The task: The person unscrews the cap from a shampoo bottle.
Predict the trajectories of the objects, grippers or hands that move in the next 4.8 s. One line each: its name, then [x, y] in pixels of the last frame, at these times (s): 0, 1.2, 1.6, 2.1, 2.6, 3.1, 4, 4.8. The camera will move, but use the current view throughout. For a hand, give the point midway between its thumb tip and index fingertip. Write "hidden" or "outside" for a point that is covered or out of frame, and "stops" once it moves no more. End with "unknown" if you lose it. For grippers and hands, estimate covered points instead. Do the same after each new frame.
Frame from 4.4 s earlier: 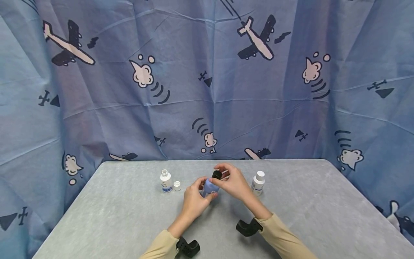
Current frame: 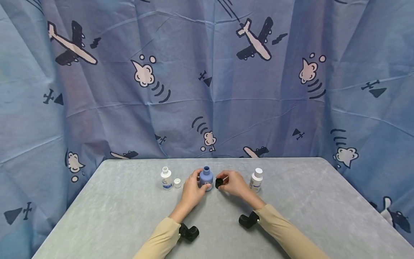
left hand: [213, 176] [212, 178] [212, 181] [224, 189] [237, 188] [248, 180] [259, 178] [263, 180]
right hand: [225, 183] [224, 183] [228, 182] [238, 182] [257, 180] [274, 171] [278, 170] [274, 173]

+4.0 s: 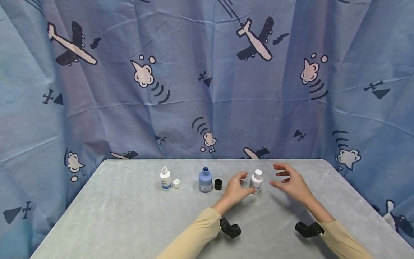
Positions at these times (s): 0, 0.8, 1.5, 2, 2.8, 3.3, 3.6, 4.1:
right hand: [278, 172] [275, 175] [271, 176] [267, 174] [260, 172] stops

